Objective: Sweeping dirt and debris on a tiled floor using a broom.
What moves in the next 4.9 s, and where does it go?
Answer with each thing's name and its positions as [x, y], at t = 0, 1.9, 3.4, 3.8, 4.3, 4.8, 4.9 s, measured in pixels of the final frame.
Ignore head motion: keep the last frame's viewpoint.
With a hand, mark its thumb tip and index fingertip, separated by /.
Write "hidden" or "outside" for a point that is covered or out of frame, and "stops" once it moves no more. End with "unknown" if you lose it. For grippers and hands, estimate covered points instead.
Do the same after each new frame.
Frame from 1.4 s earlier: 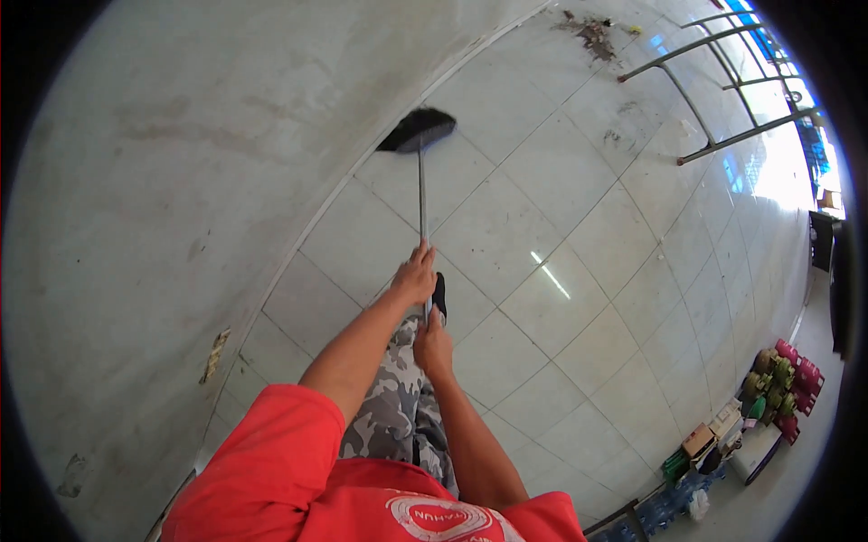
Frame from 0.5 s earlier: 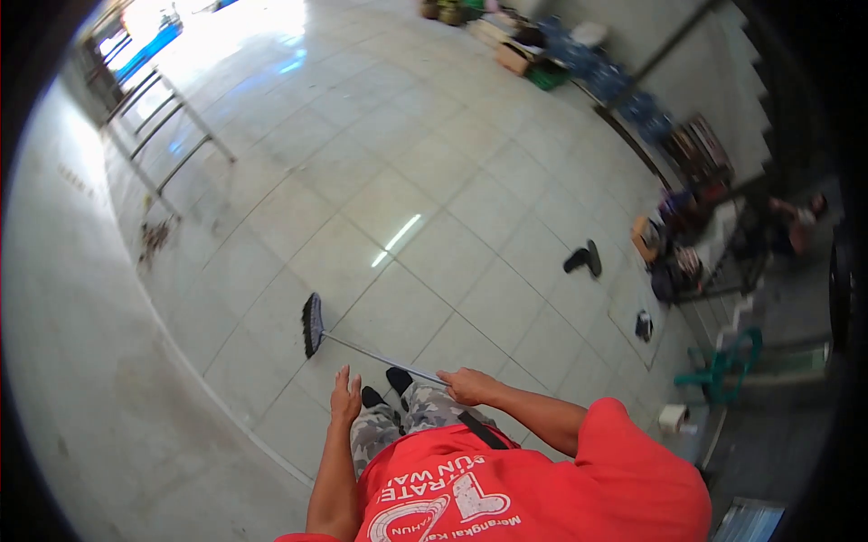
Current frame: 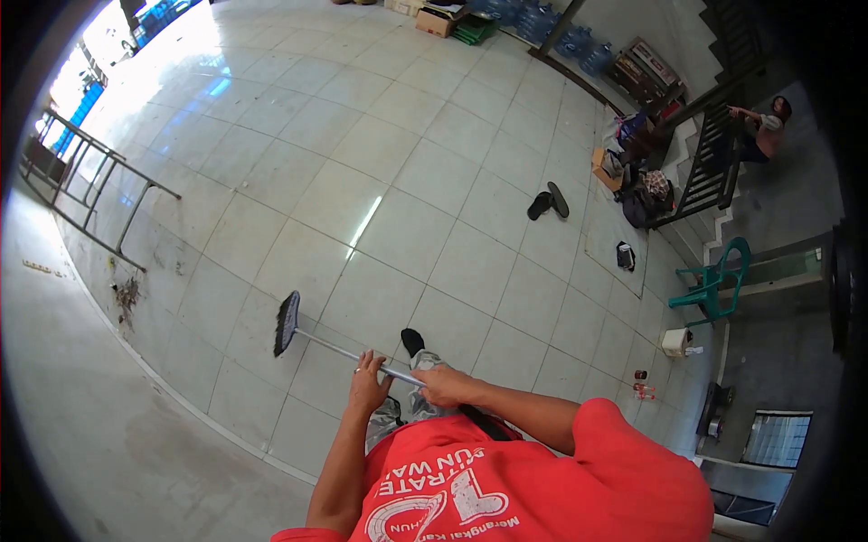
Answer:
broom with black bristles: [339, 351] [502, 199] [572, 113] [590, 102] [620, 67] [629, 100] [626, 104]
left hand: [390, 381]/[381, 353] [510, 206]/[509, 214] [571, 108]/[568, 109] [587, 94]/[585, 95] [617, 57]/[617, 61] [637, 88]/[635, 91] [633, 94]/[632, 95]
right hand: [424, 391]/[417, 377] [566, 194]/[555, 196] [652, 197]/[651, 199] [655, 178]/[656, 180] [625, 96]/[617, 98] [616, 110]/[615, 109] [611, 113]/[610, 114]

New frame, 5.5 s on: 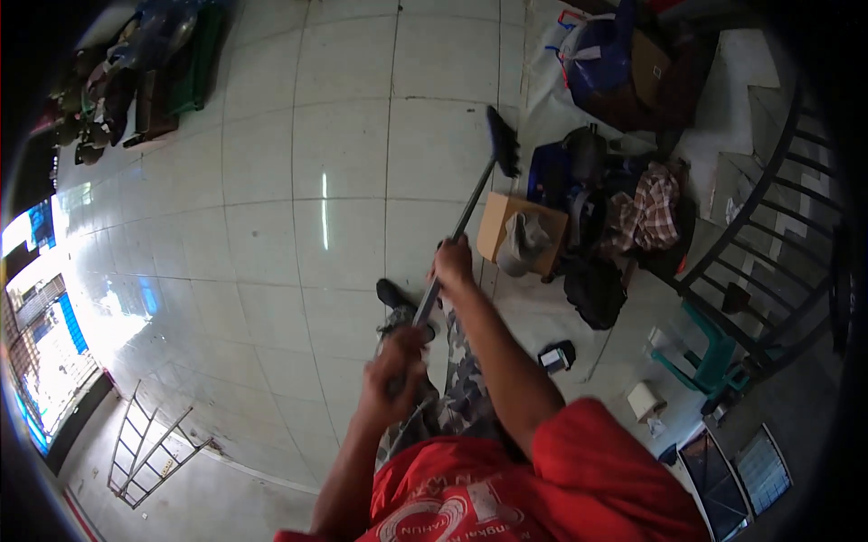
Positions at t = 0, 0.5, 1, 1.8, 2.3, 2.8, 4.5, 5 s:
broom with black bristles: [464, 225] [385, 276] [348, 371] [366, 398] [383, 405] [319, 316] [279, 296] [293, 297]
black flip-flop with gray sole: [423, 333] [423, 333] [423, 333] [423, 333] [423, 333] [423, 333] [407, 332] [489, 413]
left hand: [414, 377]/[412, 378] [346, 413]/[341, 416] [294, 484]/[289, 486] [365, 498]/[359, 502] [368, 493]/[366, 493] [241, 430]/[231, 441] [203, 416]/[199, 420] unknown
right hand: [437, 241]/[436, 245] [377, 277]/[376, 285] [341, 376]/[343, 377] [352, 381]/[354, 381] [366, 390]/[365, 389] [512, 287]/[503, 287] [426, 335]/[435, 328] [495, 420]/[498, 425]

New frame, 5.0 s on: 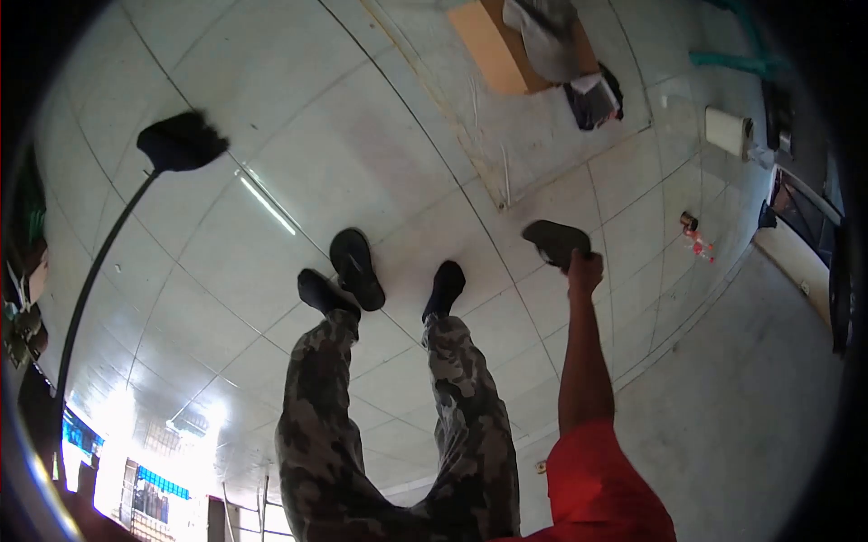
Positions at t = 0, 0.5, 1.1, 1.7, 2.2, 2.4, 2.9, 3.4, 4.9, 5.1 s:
broom with black bristles: [95, 270] [107, 256] [102, 282] [314, 518] [165, 468] [166, 488] [112, 514] hidden hidden hidden
black flip-flop with gray sole: [556, 243] [557, 211] stops
black flip-flop: [357, 268] [357, 268] [506, 224] [531, 222] stops
right hand: [574, 246]/[585, 253] [389, 278]/[402, 261] [527, 242]/[528, 230] [382, 408]/[363, 391] [185, 454]/[187, 452] [192, 447]/[195, 447] [144, 477]/[147, 483] [101, 274]/[109, 269] unknown

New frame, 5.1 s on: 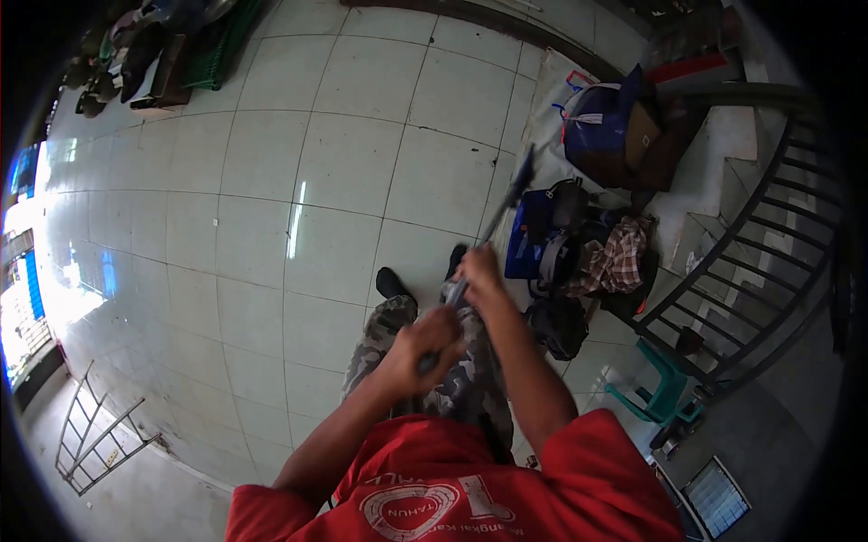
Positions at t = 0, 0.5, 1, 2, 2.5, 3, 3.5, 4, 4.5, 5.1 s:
broom with black bristles: [486, 241] [450, 174] [469, 105] [558, 34] outside outside outside outside outside outside
left hand: [458, 343]/[451, 345] [520, 292]/[513, 301] [604, 199]/[605, 196] [558, 22]/[552, 27] outside outside outside outside outside outside
right hand: [466, 249]/[466, 254] [425, 215]/[422, 208] [447, 158]/[441, 155] [530, 70]/[527, 72] [420, 10]/[418, 16] [426, 17]/[427, 16] outside outside [367, 15]/[371, 15] outside

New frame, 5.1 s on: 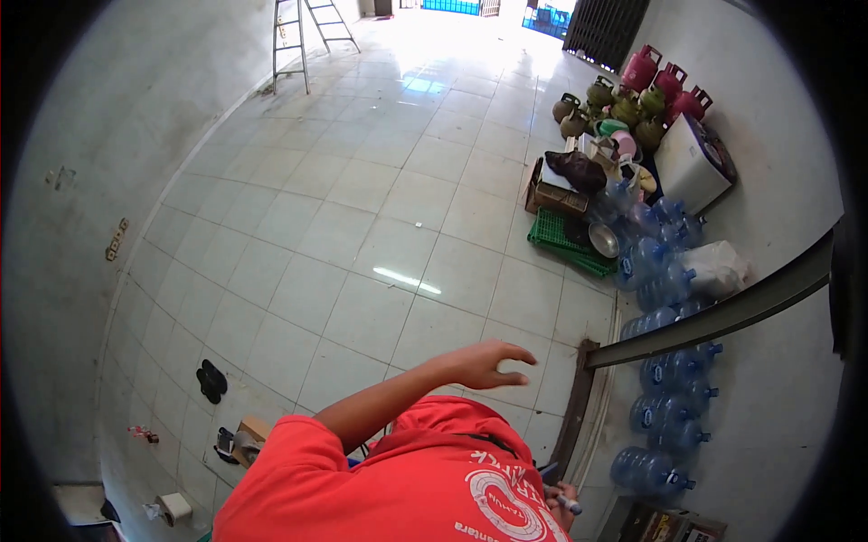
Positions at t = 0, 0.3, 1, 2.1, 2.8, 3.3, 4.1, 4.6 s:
broom with black bristles: [553, 491] [555, 500] [583, 484] [535, 359] [509, 317] [554, 360] [602, 284] [606, 296]
left hand: [524, 383]/[534, 363] [443, 340]/[433, 336] [577, 420]/[582, 404] [527, 345]/[522, 362] [496, 315]/[493, 332] [541, 358]/[535, 369] [588, 264]/[596, 281] [606, 259]/[609, 279]
right hand: [559, 494]/[557, 492] [553, 497]/[552, 491] [598, 481]/[593, 484] [504, 361]/[504, 359] [483, 321]/[485, 321] [530, 370]/[531, 371] [577, 302]/[579, 307] [594, 303]/[598, 308]

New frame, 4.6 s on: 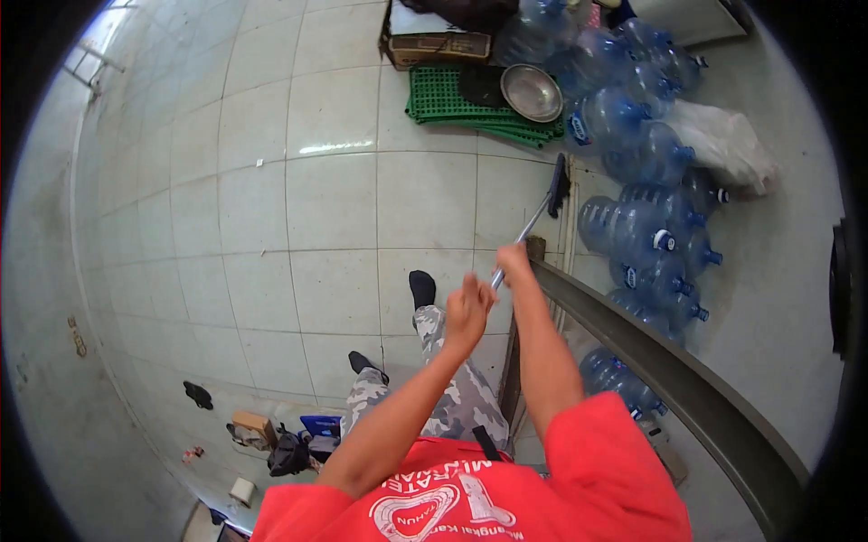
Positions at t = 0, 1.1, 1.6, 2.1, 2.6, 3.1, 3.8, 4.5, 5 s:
broom with black bristles: [526, 230] [448, 272] [366, 218] [479, 345] [374, 276] [397, 407] [321, 268] [365, 368] [381, 431]
left hand: [469, 272]/[479, 309] [250, 436]/[286, 421] [323, 457]/[313, 445] [385, 470]/[375, 463] [385, 463]/[371, 458] [426, 385]/[396, 379] [389, 325]/[350, 315] [400, 363]/[370, 364] [384, 421]/[368, 419]
right hand: [501, 253]/[514, 249] [456, 330]/[458, 307] [340, 217]/[339, 217] [483, 356]/[487, 360] [394, 281]/[402, 285] [438, 384]/[425, 377] [359, 265]/[344, 255] [374, 346]/[374, 347] [395, 421]/[395, 409]

